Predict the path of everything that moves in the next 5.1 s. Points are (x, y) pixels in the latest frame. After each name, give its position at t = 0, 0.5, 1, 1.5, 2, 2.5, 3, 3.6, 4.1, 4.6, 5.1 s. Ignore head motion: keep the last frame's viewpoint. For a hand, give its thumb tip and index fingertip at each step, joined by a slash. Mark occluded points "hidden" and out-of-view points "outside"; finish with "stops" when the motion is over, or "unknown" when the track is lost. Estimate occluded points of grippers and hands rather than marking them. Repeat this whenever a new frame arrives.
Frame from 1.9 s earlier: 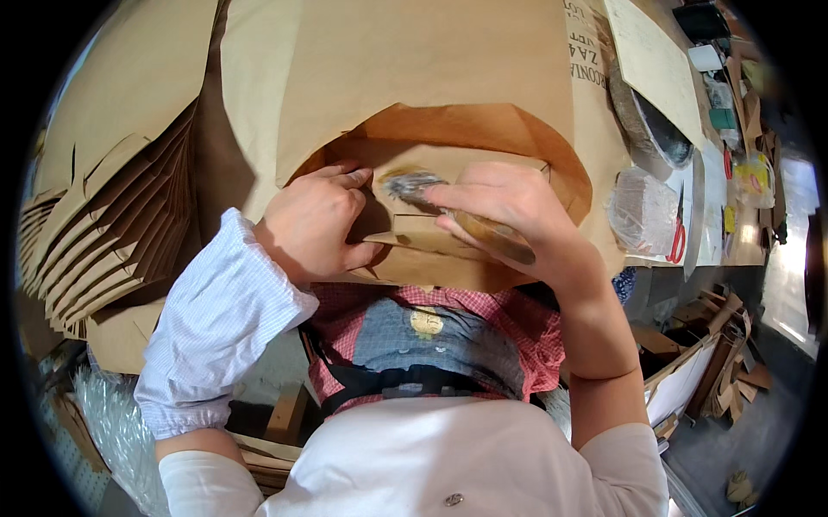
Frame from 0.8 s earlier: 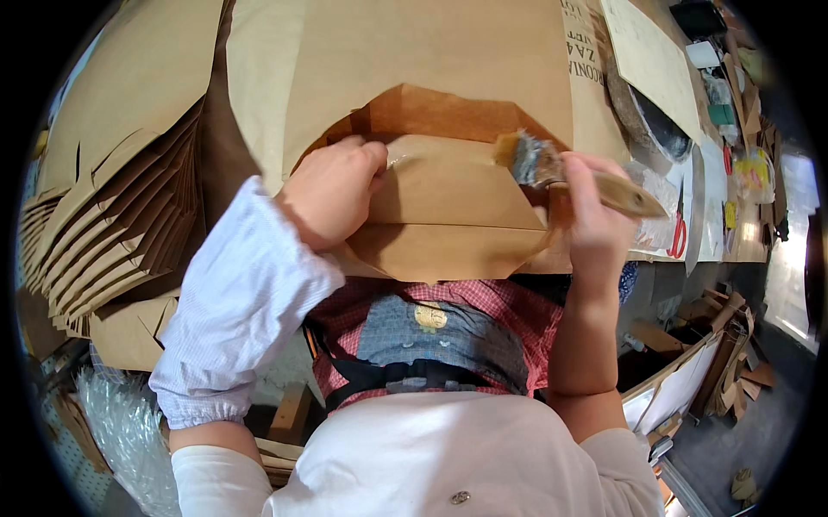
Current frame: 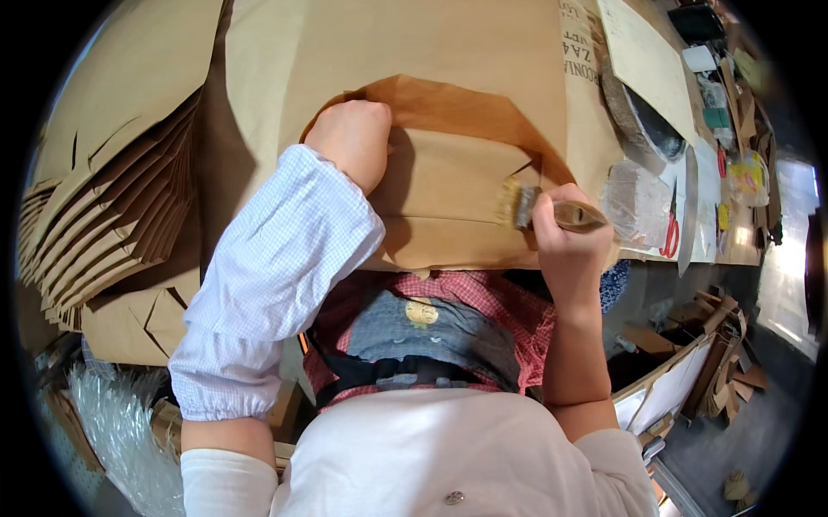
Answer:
wooden-handled glue brush: (546, 211) (498, 101) (489, 103) (461, 187) (489, 288) (428, 262) (499, 266) (539, 86) (424, 66) (668, 197) (648, 203)
brown paper bag: (433, 78) (439, 81) (432, 83) (437, 61) (438, 76) (433, 76) (440, 90) (445, 40) (439, 29) (472, 21) (442, 14)
left hand: (377, 146)/(368, 141) (408, 162)/(413, 155) (374, 182)/(370, 127) (379, 163)/(386, 104) (380, 155)/(389, 99) (383, 131)/(392, 108) (376, 127)/(384, 102) (369, 145)/(387, 118) (374, 151)/(371, 123) (370, 148)/(371, 124) (336, 108)/(343, 91)
right hand: (541, 199)/(542, 206) (545, 128)/(520, 102) (536, 126)/(506, 105) (497, 172)/(472, 161) (490, 307)/(479, 286) (442, 279)/(418, 259) (493, 299)/(485, 276) (530, 81)/(529, 78) (413, 64)/(419, 58) (660, 214)/(662, 184) (517, 131)/(515, 125)

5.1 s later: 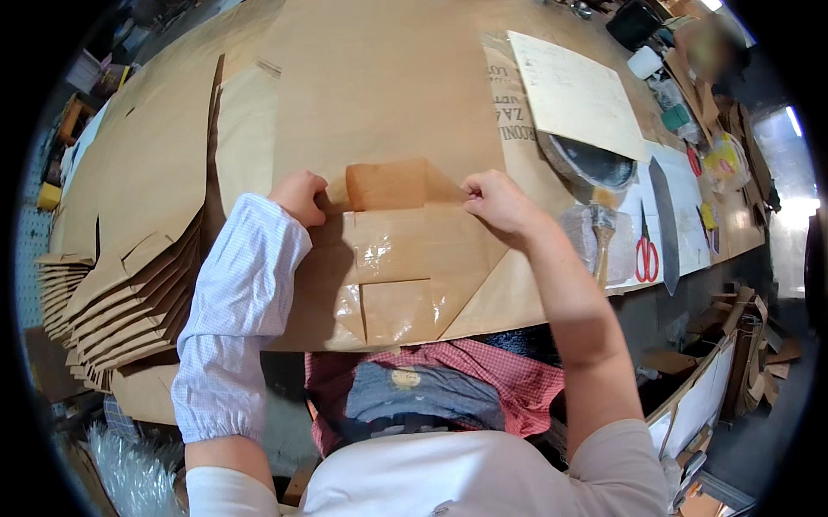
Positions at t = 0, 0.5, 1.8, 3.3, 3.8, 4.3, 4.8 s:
brown paper bag: (384, 116) (389, 146) (390, 133) (238, 111) (140, 191) (143, 163) (143, 163)
left hand: (315, 216)/(319, 199) (316, 284)/(344, 248) (352, 225)/(330, 226) (232, 219)/(234, 204) (119, 296)/(126, 270) (292, 299)/(263, 266) (290, 298)/(261, 269)
right hand: (468, 208)/(467, 203) (485, 268)/(448, 245) (442, 228)/(466, 231) (449, 286)/(446, 250) (416, 302)/(409, 278) (402, 95)/(392, 80) (397, 67)/(393, 67)

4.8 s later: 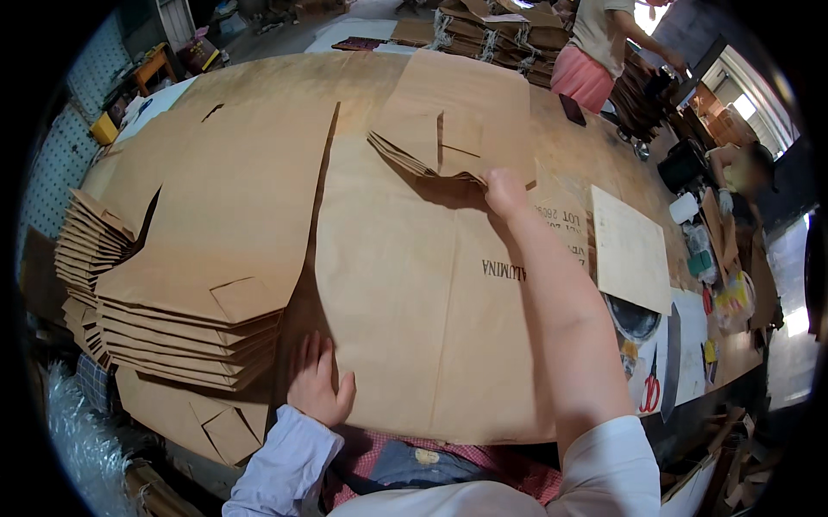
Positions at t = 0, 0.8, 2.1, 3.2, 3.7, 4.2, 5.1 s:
brown paper bag: (459, 116) (485, 292) (477, 276) (473, 294) (478, 306) (478, 303) (480, 295)
stack of brown paper bags: (457, 124) (476, 294) (470, 282) hidden hidden hidden hidden
left hand: (347, 377)/(325, 341) (329, 362)/(316, 334) (359, 286)/(351, 287) (393, 344)/(385, 326) (428, 403)/(429, 355) (386, 361)/(393, 322) (423, 302)/(431, 284)
right hand: (486, 189)/(482, 188) (498, 439)/(509, 410) (526, 358)/(550, 338) (514, 352)/(521, 338) (458, 408)/(459, 364) (509, 357)/(508, 335) (424, 383)/(435, 384)

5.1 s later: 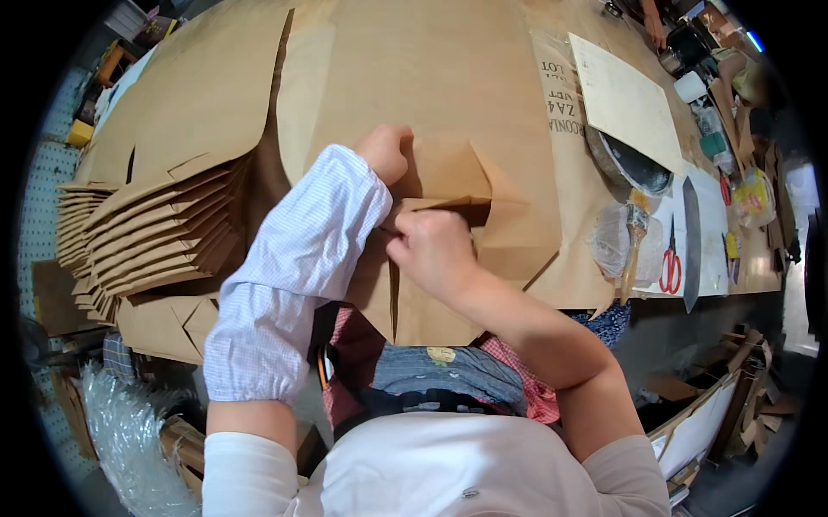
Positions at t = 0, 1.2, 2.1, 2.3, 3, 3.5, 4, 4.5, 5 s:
wooden-handled glue brush: (635, 237) (635, 237) (623, 237) (610, 219) (677, 170) (673, 173) (683, 175) (456, 212) (536, 211)
brown paper bag: (433, 116) (428, 137) (451, 129) (449, 129) (447, 127) (445, 128) (455, 125) (428, 133) (417, 141)
left hand: (393, 157)/(402, 140) (361, 258)/(383, 230) (379, 284)/(389, 212) (372, 284)/(379, 215) (375, 283)/(375, 222) (367, 288)/(362, 236) (366, 296)/(370, 201) (394, 290)/(387, 170) (400, 281)/(395, 182)
right hand: (391, 230)/(404, 231) (527, 263)/(514, 248) (649, 258)/(651, 247) (620, 231)/(630, 219) (672, 160)/(672, 163) (671, 171)/(670, 166) (693, 168)/(688, 167) (438, 206)/(436, 214) (527, 202)/(525, 211)

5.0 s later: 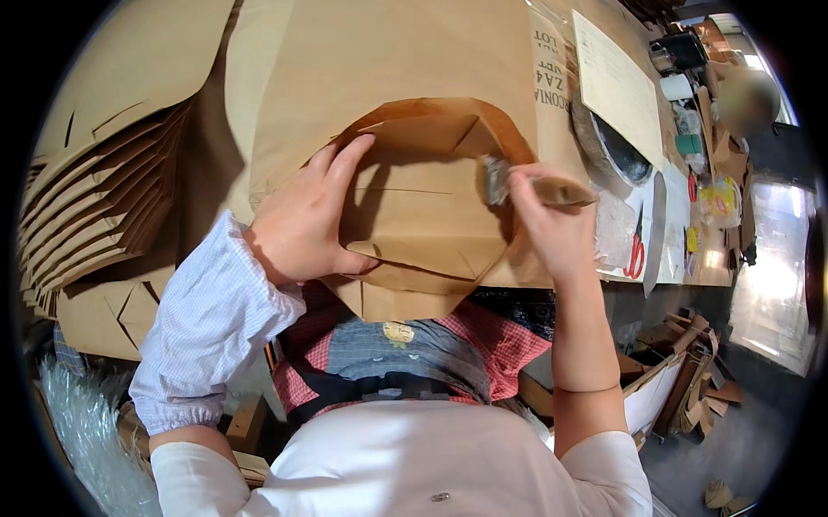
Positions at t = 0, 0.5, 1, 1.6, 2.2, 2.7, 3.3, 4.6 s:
wooden-handled glue brush: (528, 187) (442, 213) (509, 207) (517, 225) (601, 134) (473, 123) (439, 176) (422, 337)
brown paper bag: (401, 90) (402, 99) (397, 96) (405, 100) (410, 97) (418, 104) (403, 97) (397, 123)
left hand: (364, 253)/(367, 136) (342, 257)/(319, 219) (340, 191)/(334, 189) (351, 167)/(340, 162) (352, 173)/(355, 171) (294, 154)/(278, 107) (336, 190)/(346, 139) (353, 178)/(367, 152)
right hand: (520, 177)/(515, 185) (447, 230)/(430, 203) (510, 204)/(508, 197) (516, 220)/(515, 223) (630, 170)/(616, 142) (513, 142)/(488, 122) (473, 173)/(449, 158) (441, 356)/(417, 339)

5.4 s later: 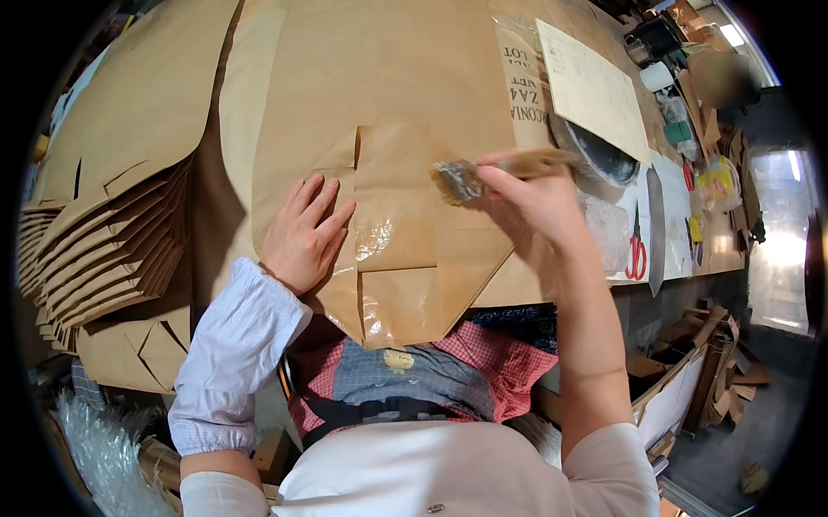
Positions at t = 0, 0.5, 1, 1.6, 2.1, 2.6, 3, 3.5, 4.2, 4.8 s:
wooden-handled glue brush: (492, 173) (375, 164) (579, 218) (604, 215) stops
brown paper bag: (382, 123) (377, 113) (399, 103) (387, 98) (387, 128) (390, 139) (384, 131) (386, 116) (367, 93) (104, 126)
left hand: (338, 229)/(349, 202) (342, 235)/(331, 214) (333, 235)/(323, 217) (298, 203)/(301, 180) (305, 276)/(330, 234) (327, 331)/(339, 286) (330, 238)/(313, 241) (346, 216)/(307, 222) (418, 249)/(426, 211) (80, 209)/(84, 198)
right hand: (485, 169)/(485, 171) (366, 167)/(367, 163) (577, 217)/(576, 181) (468, 190)/(463, 186) (487, 263)/(454, 230) (473, 293)/(469, 277) (456, 234)/(466, 236) (440, 221)/(461, 220) (480, 235)/(497, 184) (445, 244)/(440, 225)

